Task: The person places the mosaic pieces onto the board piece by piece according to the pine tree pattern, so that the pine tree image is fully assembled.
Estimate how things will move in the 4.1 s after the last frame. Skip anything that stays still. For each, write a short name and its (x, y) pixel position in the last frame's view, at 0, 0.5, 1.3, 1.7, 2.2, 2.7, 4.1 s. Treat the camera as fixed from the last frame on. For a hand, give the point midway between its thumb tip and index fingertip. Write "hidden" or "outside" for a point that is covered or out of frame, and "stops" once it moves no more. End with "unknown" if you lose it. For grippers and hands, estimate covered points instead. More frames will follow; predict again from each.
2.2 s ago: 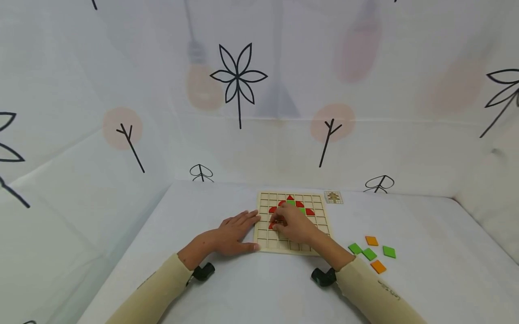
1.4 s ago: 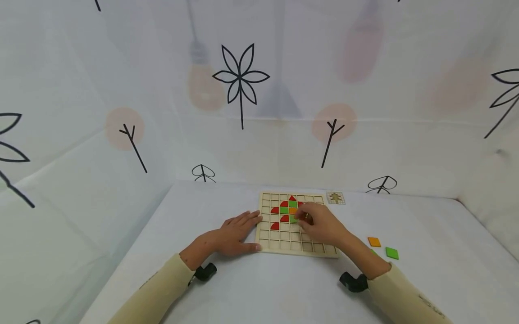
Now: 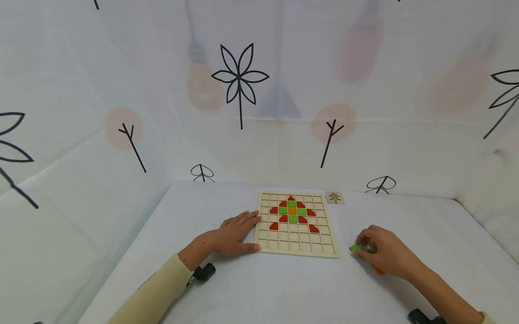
green square tile: (355, 248) (356, 249) (352, 244) (338, 240) (315, 232) (295, 225) (284, 226)
right hand: (363, 252) (363, 252) (359, 246) (345, 241) (323, 234) (304, 226) (294, 225)

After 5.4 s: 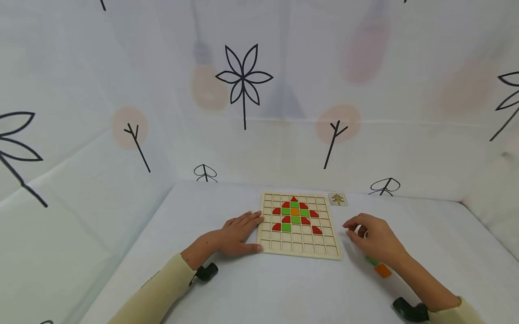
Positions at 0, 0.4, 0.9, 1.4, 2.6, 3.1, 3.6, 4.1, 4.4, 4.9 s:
orange square tile: hidden hidden (375, 244) (377, 244) (337, 235) (316, 229) (298, 227) stops
right hand: (354, 232) (377, 236) (383, 246) (385, 247) (343, 235) (324, 227) (307, 225) (304, 226) (305, 228) (310, 230)

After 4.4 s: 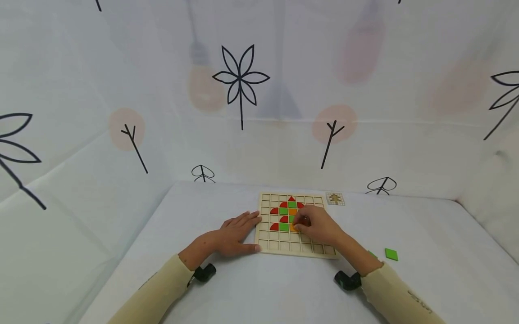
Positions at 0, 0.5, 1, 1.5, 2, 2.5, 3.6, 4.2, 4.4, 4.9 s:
green square tile: (369, 258) (369, 258) (369, 258) (369, 258) (370, 256) (371, 256) (348, 239) (324, 230) (318, 226) (305, 223)
right hand: (302, 227) (307, 229) (334, 235) (362, 243) (376, 258) (376, 258) (355, 244) (331, 229) (325, 226) (314, 223)

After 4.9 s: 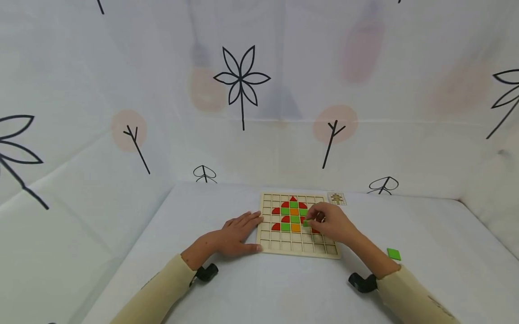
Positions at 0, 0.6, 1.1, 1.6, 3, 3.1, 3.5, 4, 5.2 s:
green square tile: (394, 254) (394, 254) (394, 254) (394, 254) (394, 253) (394, 253) (393, 254) (383, 246) (319, 232)
right hand: (315, 223) (315, 224) (314, 228) (330, 233) (400, 254) (402, 255) (401, 256) (391, 248) (325, 232)

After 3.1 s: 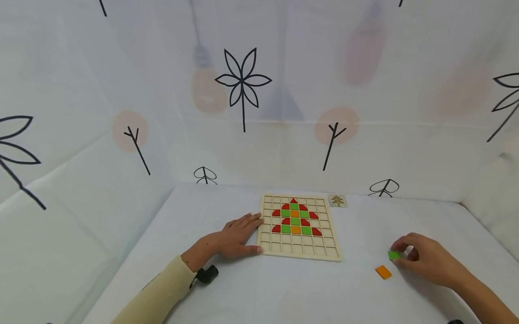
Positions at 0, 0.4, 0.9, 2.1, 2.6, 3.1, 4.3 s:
green square tile: (395, 256) (394, 257) (384, 248) (320, 234) (300, 237) (297, 238) (296, 239)
right hand: (403, 258) (402, 258) (392, 251) (326, 234) (307, 237) (304, 238) (317, 242)

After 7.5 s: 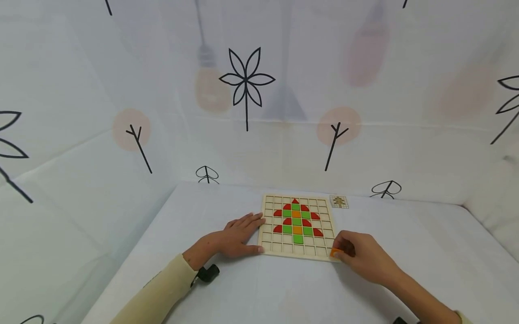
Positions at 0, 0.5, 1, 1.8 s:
orange square tile: (334, 253) (312, 246) (299, 246) (299, 249)
right hand: (342, 255) (319, 246) (307, 245) (307, 249)

